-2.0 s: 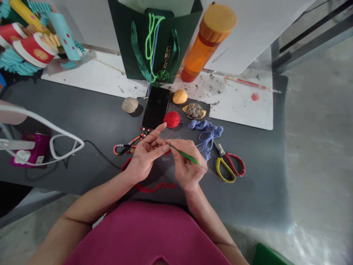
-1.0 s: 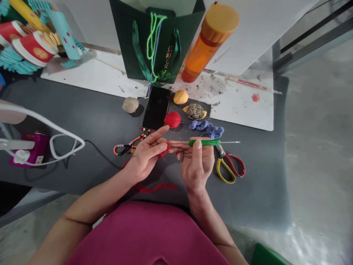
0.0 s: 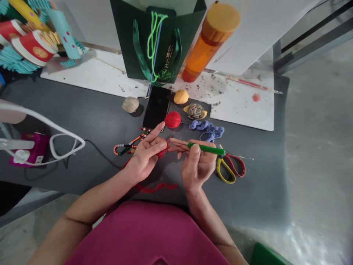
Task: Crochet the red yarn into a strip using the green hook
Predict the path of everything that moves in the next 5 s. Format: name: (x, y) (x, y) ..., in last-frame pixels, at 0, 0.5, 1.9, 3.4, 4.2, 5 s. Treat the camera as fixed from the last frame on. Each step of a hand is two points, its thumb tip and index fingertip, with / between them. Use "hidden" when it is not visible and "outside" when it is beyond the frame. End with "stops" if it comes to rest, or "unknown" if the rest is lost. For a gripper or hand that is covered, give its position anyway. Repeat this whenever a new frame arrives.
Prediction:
green-handled crochet hook: (206, 149) (197, 141) (189, 140) (184, 143) (191, 143) (188, 136)
red crocheted yarn strip: (164, 150) (171, 148) (173, 149) (167, 154) (165, 149) (163, 144)
left hand: (167, 142)/(165, 125) (176, 154)/(170, 126) (175, 148)/(172, 133) (171, 145)/(171, 124) (176, 155)/(168, 115) (171, 148)/(166, 117)
right hand: (194, 144)/(190, 145) (188, 138)/(181, 140) (178, 138)/(175, 138) (171, 145)/(170, 138) (181, 142)/(178, 139) (180, 134)/(177, 133)

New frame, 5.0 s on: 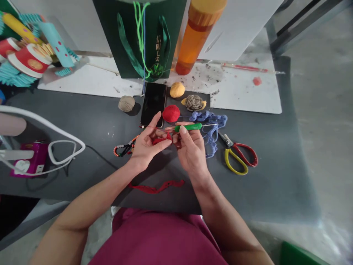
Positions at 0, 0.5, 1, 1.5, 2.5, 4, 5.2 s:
green-handled crochet hook: (188, 127) (183, 130) (182, 129) (185, 128) (185, 130) (186, 144) (183, 151)
red crocheted yarn strip: (163, 138) (162, 139) (159, 138) (162, 138) (163, 141) (166, 142) (156, 146)
left hand: (172, 142)/(163, 111) (167, 137)/(159, 113) (167, 138)/(157, 110) (166, 137)/(158, 111) (168, 144)/(165, 115) (169, 145)/(159, 112) (170, 146)/(154, 111)
right hand: (179, 125)/(176, 126) (174, 129)/(171, 129) (167, 135)/(169, 129) (169, 135)/(173, 128) (170, 134)/(173, 131) (168, 139)/(171, 138) (165, 141)/(166, 138)

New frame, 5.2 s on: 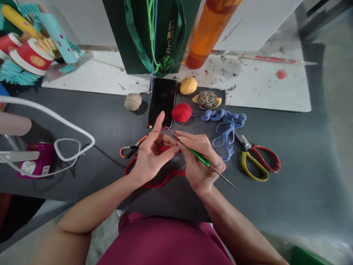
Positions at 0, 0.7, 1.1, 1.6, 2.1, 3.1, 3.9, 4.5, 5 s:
green-handled crochet hook: (199, 157) (200, 161) (206, 139) (216, 132) (200, 165) (213, 144) (207, 164) (225, 142) (226, 137)
red crocheted yarn strip: (166, 149) (167, 150) (178, 146) (171, 147) (169, 154) (179, 154) (178, 152) (175, 149) (175, 151)
left hand: (182, 150)/(163, 110) (184, 150)/(170, 112) (180, 146)/(180, 120) (176, 142)/(178, 119) (177, 143)/(178, 123) (181, 158)/(181, 125) (183, 149)/(171, 113) (178, 147)/(178, 119) (176, 149)/(180, 123)
right hand: (177, 144)/(179, 142) (176, 147)/(177, 145) (192, 137)/(191, 136) (198, 136)/(193, 136) (176, 152)/(172, 149) (195, 148)/(193, 145) (178, 149)/(179, 147) (204, 138)/(202, 139) (207, 135)/(205, 137)

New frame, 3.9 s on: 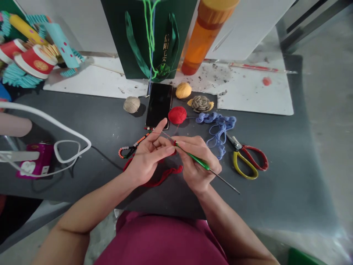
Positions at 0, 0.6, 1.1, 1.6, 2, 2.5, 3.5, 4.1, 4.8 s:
green-handled crochet hook: (199, 160) (215, 141) (216, 136) (212, 133) (210, 133) (206, 133) (210, 140) (207, 133) (198, 147)
left hand: (177, 147)/(167, 115) (173, 146)/(173, 120) (171, 147)/(175, 124) (171, 147)/(181, 129) (175, 148)/(175, 126) (175, 148)/(176, 127) (173, 144)/(161, 115) (171, 146)/(169, 120) (172, 144)/(168, 120)
right hand: (173, 148)/(174, 145) (196, 138)/(195, 138) (199, 134)/(197, 136) (199, 134)/(192, 136) (197, 134)/(191, 136) (194, 135)/(188, 137) (193, 137)/(190, 140) (197, 132)/(192, 137) (179, 143)/(177, 142)

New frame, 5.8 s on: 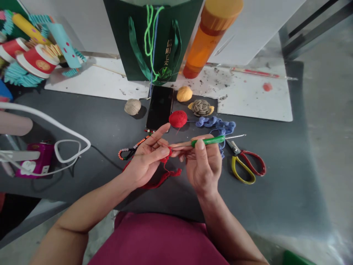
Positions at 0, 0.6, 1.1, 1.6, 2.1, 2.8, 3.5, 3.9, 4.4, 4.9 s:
green-handled crochet hook: (208, 141) (206, 140) (192, 164) (210, 142) (200, 140) (196, 143) (190, 141) (194, 139) stops
red crocheted yarn strip: (167, 155) (168, 156) (169, 158) (166, 155) (174, 152) (173, 155) (167, 146) (170, 148) stops
left hand: (170, 150)/(168, 127) (172, 150)/(171, 129) (175, 151)/(169, 125) (171, 149)/(169, 127) (179, 159)/(175, 128) (176, 160)/(165, 120) (173, 148)/(158, 116) (171, 146)/(164, 119) (172, 149)/(165, 122) (172, 149)/(166, 123)
right hand: (196, 140)/(191, 143) (195, 140)/(188, 142) (172, 152)/(170, 151) (198, 139)/(194, 142) (187, 140)/(184, 142) (189, 144)/(184, 145) (172, 144)/(177, 140) (175, 143)/(179, 139) stops

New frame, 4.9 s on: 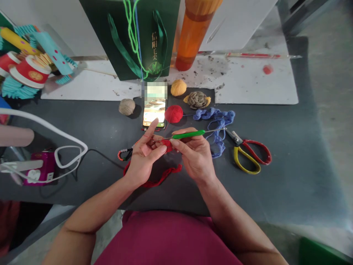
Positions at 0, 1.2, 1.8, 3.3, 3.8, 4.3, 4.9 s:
green-handled crochet hook: (188, 135) (186, 134) (186, 134) (187, 150) (192, 136) (191, 144) (202, 134)
red crocheted yarn strip: (167, 146) (166, 147) (166, 148) (164, 151) (170, 149) (169, 150) (161, 150)
left hand: (168, 146)/(161, 120) (167, 146)/(162, 121) (167, 146)/(164, 121) (169, 146)/(157, 117) (172, 149)/(163, 119) (171, 148)/(171, 127) (162, 141)/(162, 119)
right hand: (169, 140)/(175, 135) (168, 143)/(174, 135) (167, 144)/(172, 136) (166, 145)/(164, 143) (179, 139)/(177, 137) (173, 144)/(174, 142) (186, 137)/(184, 137)

